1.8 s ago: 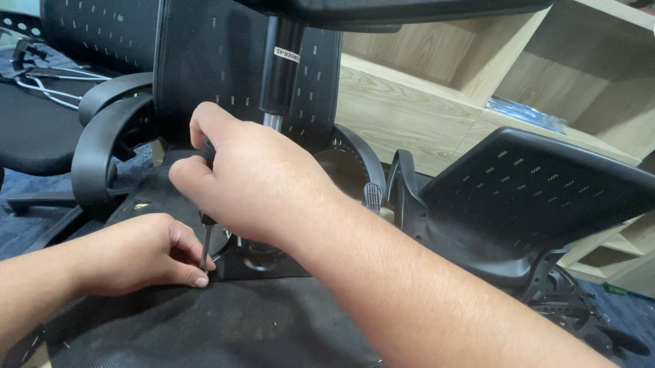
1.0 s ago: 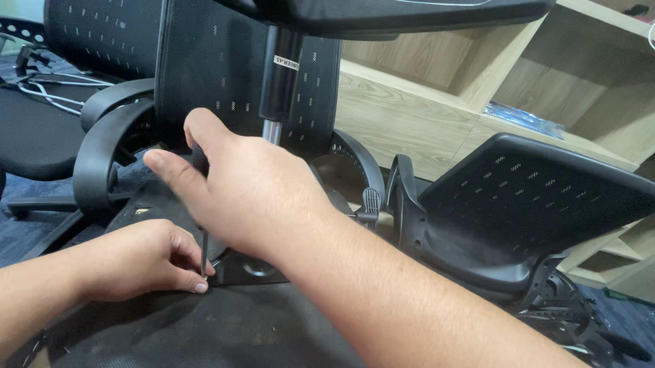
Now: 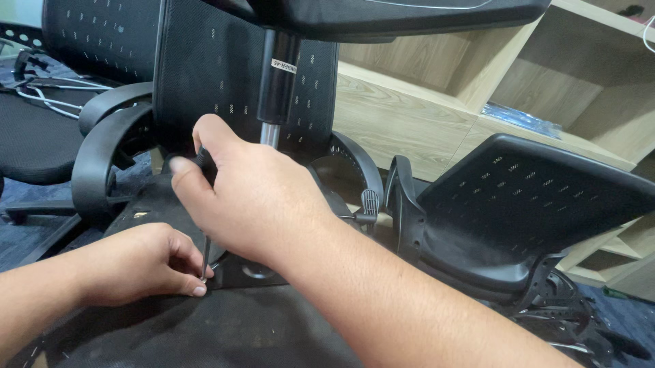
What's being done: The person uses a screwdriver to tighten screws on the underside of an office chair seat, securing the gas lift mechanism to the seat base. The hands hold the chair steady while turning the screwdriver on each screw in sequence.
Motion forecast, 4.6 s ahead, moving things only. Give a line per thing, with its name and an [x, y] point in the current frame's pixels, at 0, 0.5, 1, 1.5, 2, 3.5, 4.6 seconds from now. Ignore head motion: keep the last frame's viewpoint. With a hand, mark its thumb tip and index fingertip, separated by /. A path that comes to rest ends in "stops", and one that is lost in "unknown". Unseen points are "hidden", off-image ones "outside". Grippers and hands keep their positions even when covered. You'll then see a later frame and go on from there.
black-handled screwdriver: [207, 219] [203, 217] [200, 219] [206, 220] [205, 215] [263, 211] [274, 233]
left hand: [208, 293]/[204, 285] [208, 291]/[205, 284] [204, 292]/[201, 287] [206, 293]/[204, 284] [205, 289]/[204, 282] [195, 292]/[180, 291] [186, 296]/[180, 290]
right hand: [185, 171]/[209, 157] [171, 169]/[204, 150] [168, 170]/[204, 164] [173, 172]/[210, 158] [190, 179]/[210, 148] [278, 172]/[287, 156] [294, 197]/[303, 189]

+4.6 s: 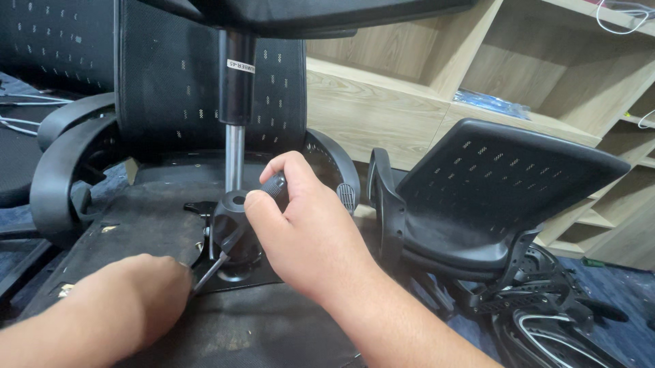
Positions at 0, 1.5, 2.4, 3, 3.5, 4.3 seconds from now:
black-handled screwdriver: [238, 235] [237, 232] [238, 240] [229, 243] [218, 238] [161, 217]
left hand: [162, 308]/[155, 303] [170, 297]/[169, 297] [157, 302]/[152, 305] [164, 301]/[161, 298] [163, 299]/[160, 297] [170, 289]/[168, 296]
right hand: [254, 198]/[266, 189] [262, 195]/[272, 187] [242, 211]/[265, 200] [240, 226]/[253, 193] [235, 234]/[240, 182] [125, 176]/[135, 145]

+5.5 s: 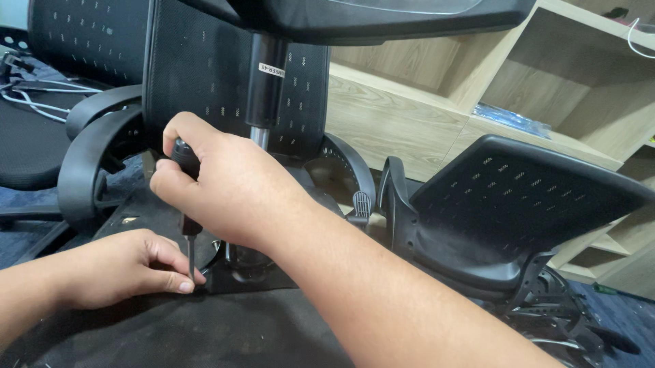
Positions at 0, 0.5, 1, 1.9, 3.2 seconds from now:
black-handled screwdriver: [189, 219] [199, 218] [206, 216] [207, 215] [311, 238]
left hand: [194, 288]/[192, 295] [199, 293]/[200, 288] [200, 293]/[202, 287] [194, 294]/[202, 286] [190, 299]/[193, 292]
right hand: [161, 173]/[174, 155] [169, 169]/[190, 153] [181, 170]/[204, 155] [181, 158]/[216, 155] [343, 195]/[342, 203]

